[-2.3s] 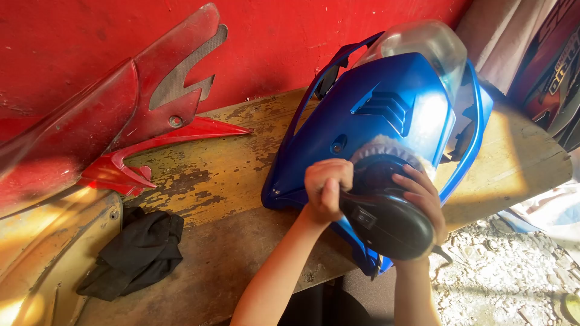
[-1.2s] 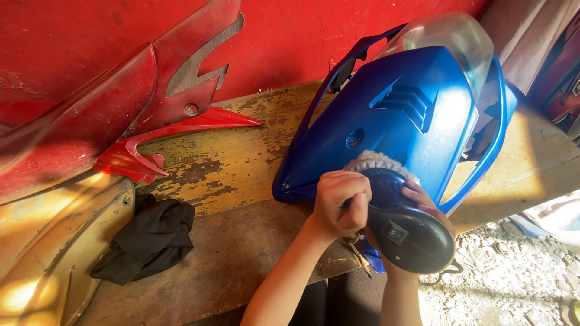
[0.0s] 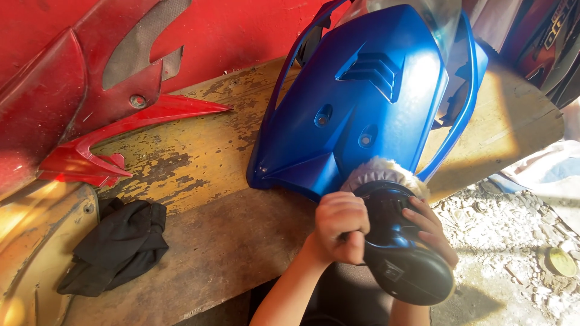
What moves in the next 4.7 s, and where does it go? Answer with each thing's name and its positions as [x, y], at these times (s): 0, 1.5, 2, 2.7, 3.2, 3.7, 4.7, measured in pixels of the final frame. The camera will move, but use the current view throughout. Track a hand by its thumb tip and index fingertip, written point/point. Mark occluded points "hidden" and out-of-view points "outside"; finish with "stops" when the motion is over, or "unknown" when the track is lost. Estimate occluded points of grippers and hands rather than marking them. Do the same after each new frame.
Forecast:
black electric polisher with wool pad: [395, 231] [471, 250] [503, 240] [481, 229] [496, 206] [504, 166] [503, 126]
left hand: [365, 231]/[353, 234] [466, 264]/[439, 258] [500, 257]/[475, 249] [525, 255]/[486, 243] [508, 209]/[479, 205] [487, 160]/[466, 162] [488, 100]/[467, 112]
right hand: [409, 246]/[421, 229] [472, 270]/[500, 267] [507, 259]/[535, 257] [510, 252]/[493, 231] [499, 216]/[511, 199] [473, 178]/[547, 158] [450, 142]/[536, 112]

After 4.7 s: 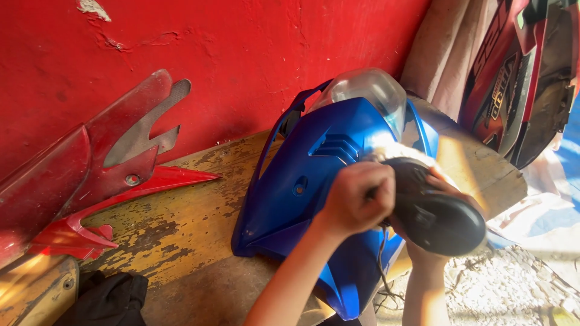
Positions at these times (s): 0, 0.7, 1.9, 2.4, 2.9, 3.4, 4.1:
black electric polisher with wool pad: [419, 201] [411, 193] [418, 147] [409, 126] [410, 117] [394, 89] [390, 78]
left hand: [394, 184]/[383, 192] [373, 165]/[364, 180] [393, 113]/[385, 131] [373, 82]/[373, 105] [377, 70]/[371, 99] [355, 38]/[368, 64] [354, 32]/[350, 67]
right hand: [388, 210]/[448, 187] [380, 211]/[443, 178] [396, 160]/[435, 127] [383, 141]/[433, 101] [389, 128]/[416, 99] [376, 98]/[396, 68] [372, 87]/[391, 56]

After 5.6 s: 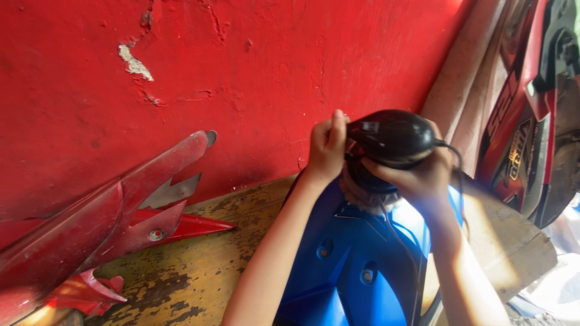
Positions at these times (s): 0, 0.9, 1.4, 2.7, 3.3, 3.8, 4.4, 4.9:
black electric polisher with wool pad: [383, 152] [383, 183] [383, 196] [368, 250] [364, 268] [376, 311] outside outside
left hand: [337, 111]/[344, 140] [328, 149]/[342, 173] [325, 161]/[337, 182] [298, 219]/[321, 232] [290, 249]/[312, 255] [307, 295]/[317, 300] [339, 325]/outside outside
right hand: [369, 163]/[395, 126] [369, 198]/[405, 152] [367, 214]/[408, 165] [347, 279]/[376, 219] [341, 290]/[367, 241] outside/[387, 286] outside/[409, 322] outside

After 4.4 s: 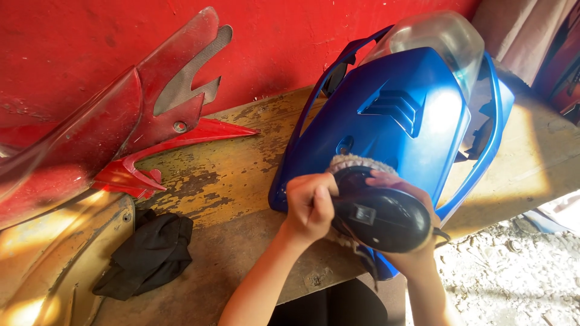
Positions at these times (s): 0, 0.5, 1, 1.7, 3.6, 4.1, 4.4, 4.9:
black electric polisher with wool pad: [376, 206] [394, 233] [408, 249] [430, 254] [479, 234] [396, 194] [382, 201] [374, 181]
left hand: [326, 184]/[325, 198] [378, 221]/[359, 226] [391, 230]/[369, 234] [418, 248]/[400, 250] [261, 175]/[263, 170] [342, 180]/[348, 184] [326, 185]/[327, 191] [314, 167]/[326, 177]
right hand: [354, 232]/[391, 187] [365, 251]/[419, 224] [371, 251]/[428, 229] [399, 268]/[455, 252] [556, 238]/outside [404, 189]/[428, 179] [384, 205]/[400, 183] [359, 196]/[386, 157]

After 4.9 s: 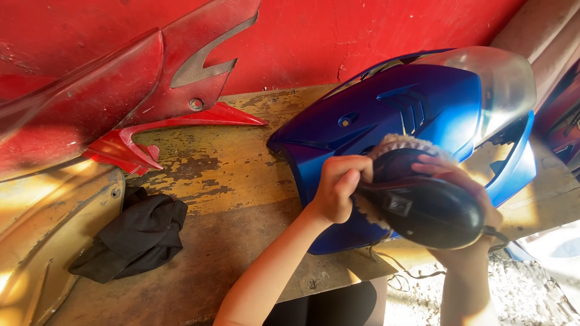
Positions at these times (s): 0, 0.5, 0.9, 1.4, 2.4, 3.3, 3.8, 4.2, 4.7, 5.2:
black electric polisher with wool pad: [419, 195] [404, 172] [385, 148] [378, 135] [349, 125] [318, 137] [322, 177] [319, 204] [314, 236] [324, 258]
left hand: [355, 170]/[357, 182] [340, 144]/[348, 162] [319, 123]/[334, 145] [309, 110]/[330, 137] [284, 97]/[317, 107] [255, 115]/[282, 136] [257, 159]/[283, 176] [252, 190]/[276, 202] [244, 228]/[269, 238] [255, 251]/[273, 261]
right hand: [398, 208]/[439, 171] [385, 184]/[422, 145] [360, 166]/[392, 115] [355, 151]/[386, 98] [328, 141]/[357, 87] [302, 155]/[323, 106] [313, 190]/[327, 155] [309, 215]/[322, 188] [310, 253]/[314, 224] [322, 276]/[331, 254]

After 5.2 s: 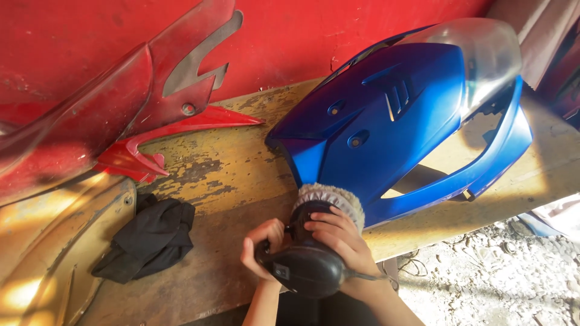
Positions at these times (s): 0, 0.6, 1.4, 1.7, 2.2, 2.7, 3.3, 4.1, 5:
black electric polisher with wool pad: [313, 243] [369, 254] [423, 227] [434, 233] [431, 233] [421, 234] [470, 232] [518, 231] [540, 243]
left hand: [248, 240]/[270, 250] [324, 270]/[329, 264] [389, 239]/[381, 237] [414, 254]/[398, 246] [405, 257]/[396, 247] [417, 261]/[406, 250] [459, 227]/[430, 225] [505, 205]/[472, 210] [555, 238]/[519, 229]
right hand: [311, 259]/[316, 237] [388, 272]/[388, 261] [438, 258]/[448, 242] [444, 266]/[455, 252] [431, 268]/[432, 261] [435, 274]/[437, 269] [464, 247]/[490, 239] [465, 252]/[539, 230] [494, 272]/[569, 255]

